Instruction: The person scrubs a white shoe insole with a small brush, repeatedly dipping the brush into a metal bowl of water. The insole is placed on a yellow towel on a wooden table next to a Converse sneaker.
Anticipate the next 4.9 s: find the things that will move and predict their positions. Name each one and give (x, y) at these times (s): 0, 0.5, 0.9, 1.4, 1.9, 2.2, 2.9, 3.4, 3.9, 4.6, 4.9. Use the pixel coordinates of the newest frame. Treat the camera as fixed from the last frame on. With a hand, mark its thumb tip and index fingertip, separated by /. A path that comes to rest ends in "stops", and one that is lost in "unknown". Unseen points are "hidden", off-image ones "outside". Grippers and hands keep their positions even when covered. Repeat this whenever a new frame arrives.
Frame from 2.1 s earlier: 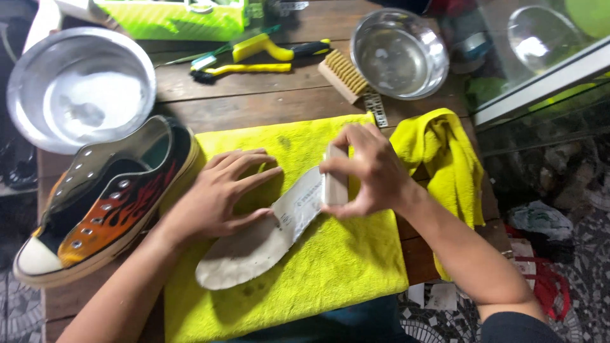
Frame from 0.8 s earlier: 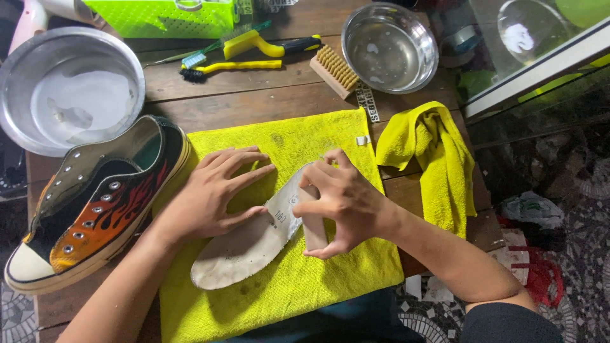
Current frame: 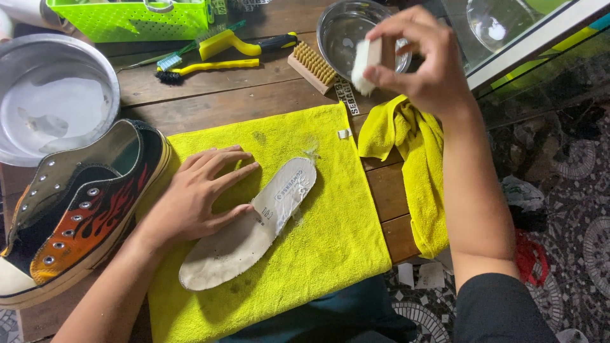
small wooden brush with white bristles: (373, 63) (376, 39) (372, 45) (368, 47) (366, 52) (370, 46) (381, 37) (398, 32) (404, 34) stops
right hand: (370, 73)/(369, 44) (359, 54)/(376, 20) (354, 56)/(373, 23) (351, 52)/(369, 28) (352, 44)/(366, 32) (354, 47)/(371, 30) (370, 26)/(384, 24) (388, 15)/(400, 16) (396, 14)/(407, 16) (398, 17)/(412, 19) (399, 18)/(412, 20)

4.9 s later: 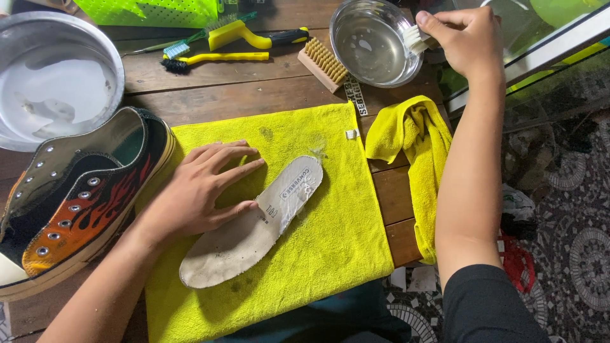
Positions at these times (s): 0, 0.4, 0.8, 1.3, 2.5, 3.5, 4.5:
small wooden brush with white bristles: (423, 37) (424, 37) (427, 36) (424, 32) (293, 189) (308, 169) (299, 182)
right hand: (419, 17)/(430, 20) (419, 16)/(429, 19) (431, 9)/(430, 17) (425, 9)/(426, 18) (285, 218)/(282, 172) (297, 209)/(293, 169) (293, 219)/(288, 181)

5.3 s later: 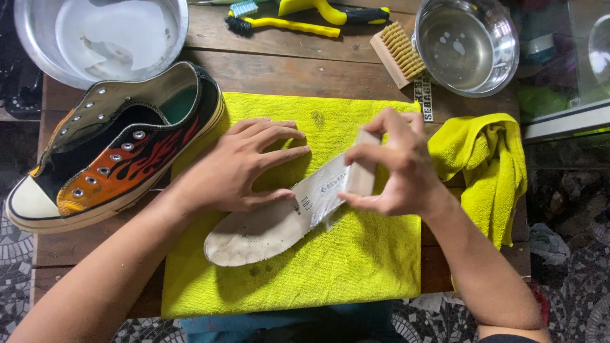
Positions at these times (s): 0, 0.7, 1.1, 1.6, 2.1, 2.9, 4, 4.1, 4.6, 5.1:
small wooden brush with white bristles: (360, 167) (341, 185) (344, 179) (366, 165) (349, 199) (352, 195) (335, 207) (351, 174) (356, 158) (315, 213)
right hand: (336, 203)/(344, 166) (325, 222)/(329, 182) (328, 218)/(332, 173) (342, 208)/(348, 164) (335, 230)/(339, 184) (336, 223)/(346, 179) (318, 234)/(328, 193) (327, 210)/(341, 166) (323, 189)/(346, 150) (297, 240)/(307, 194)

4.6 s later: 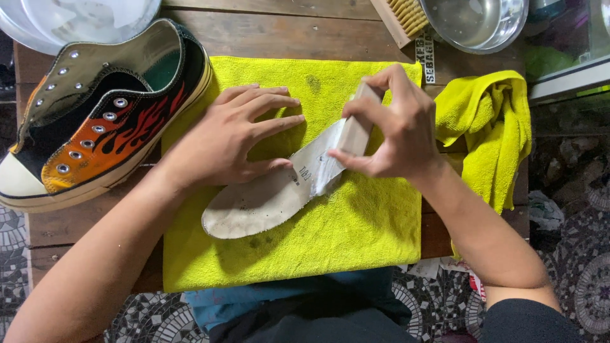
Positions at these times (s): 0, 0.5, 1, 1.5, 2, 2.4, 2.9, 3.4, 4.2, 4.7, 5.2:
small wooden brush with white bristles: (355, 126) (314, 185) (326, 157) (356, 115) (319, 180) (319, 179) (350, 128) (354, 123) (353, 124) (353, 152) (347, 145)
left hand: (292, 170)/(307, 121) (290, 170)/(306, 121) (289, 170)/(304, 121) (290, 168)/(305, 119) (291, 167)/(305, 120) (290, 167)/(307, 119) (291, 166)/(306, 119) (291, 167)/(305, 120) (292, 168)/(293, 120) (292, 168)/(297, 123) (289, 167)/(304, 141)
right hand: (322, 160)/(344, 118) (296, 213)/(304, 165) (310, 196)/(309, 150) (332, 160)/(340, 116) (304, 214)/(308, 170) (303, 216)/(307, 169) (324, 173)/(331, 129) (337, 166)/(348, 68) (343, 176)/(331, 91) (338, 190)/(346, 110) (334, 192)/(328, 132)

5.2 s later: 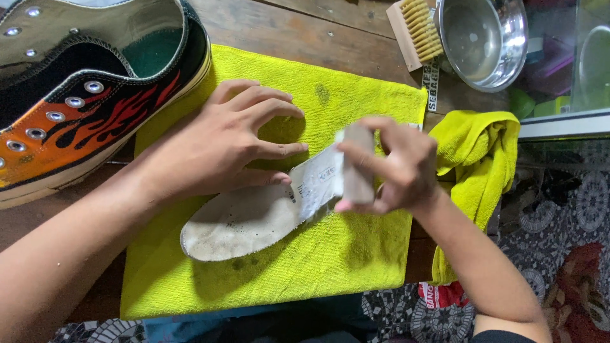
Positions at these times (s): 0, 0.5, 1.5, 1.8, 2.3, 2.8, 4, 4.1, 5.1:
small wooden brush with white bristles: (355, 166) (357, 172) (370, 153) (377, 151) (333, 202) (384, 151) (345, 165) (300, 240) (333, 184)
left hand: (287, 182)/(307, 155) (285, 183)/(307, 151) (286, 185)/(294, 170) (287, 184)/(297, 170) (285, 183)/(297, 169) (286, 184)/(292, 170) (286, 186)/(288, 172) (287, 186)/(291, 173) (288, 185)/(286, 178)
right hand: (336, 216)/(334, 149) (335, 212)/(340, 148) (332, 193)/(357, 133) (336, 198)/(357, 137) (311, 232)/(327, 172) (347, 182)/(376, 130) (307, 217)/(328, 155) (277, 270)/(292, 208) (308, 223)/(314, 158)

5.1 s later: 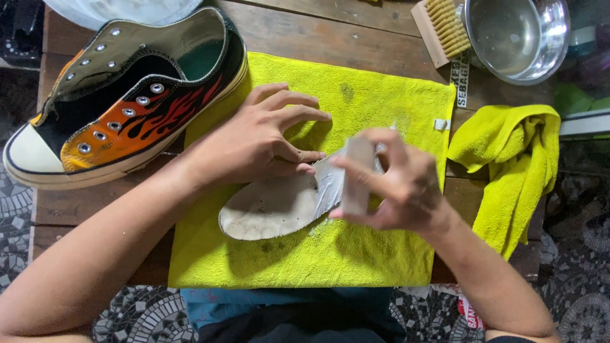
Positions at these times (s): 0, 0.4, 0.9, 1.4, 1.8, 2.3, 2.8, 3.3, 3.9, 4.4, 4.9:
small wooden brush with white bristles: (356, 178) (353, 194) (371, 169) (389, 155) (374, 175) (387, 155) (366, 194) (400, 145) (397, 151) (384, 173) (383, 187)
left hand: (313, 178)/(312, 173) (313, 177)/(319, 170) (314, 178)/(317, 170) (313, 178)/(315, 170) (306, 171)/(277, 168) (306, 174)/(289, 173) (305, 175)/(292, 170) stops
right hand: (332, 214)/(337, 153) (333, 224)/(347, 172) (343, 213)/(355, 160) (356, 196)/(375, 145) (347, 211)/(364, 163) (356, 202)/(368, 152) (349, 222)/(356, 176) (368, 190)/(383, 143) (370, 200)/(379, 154) (365, 204)/(375, 161) (368, 217)/(373, 173)

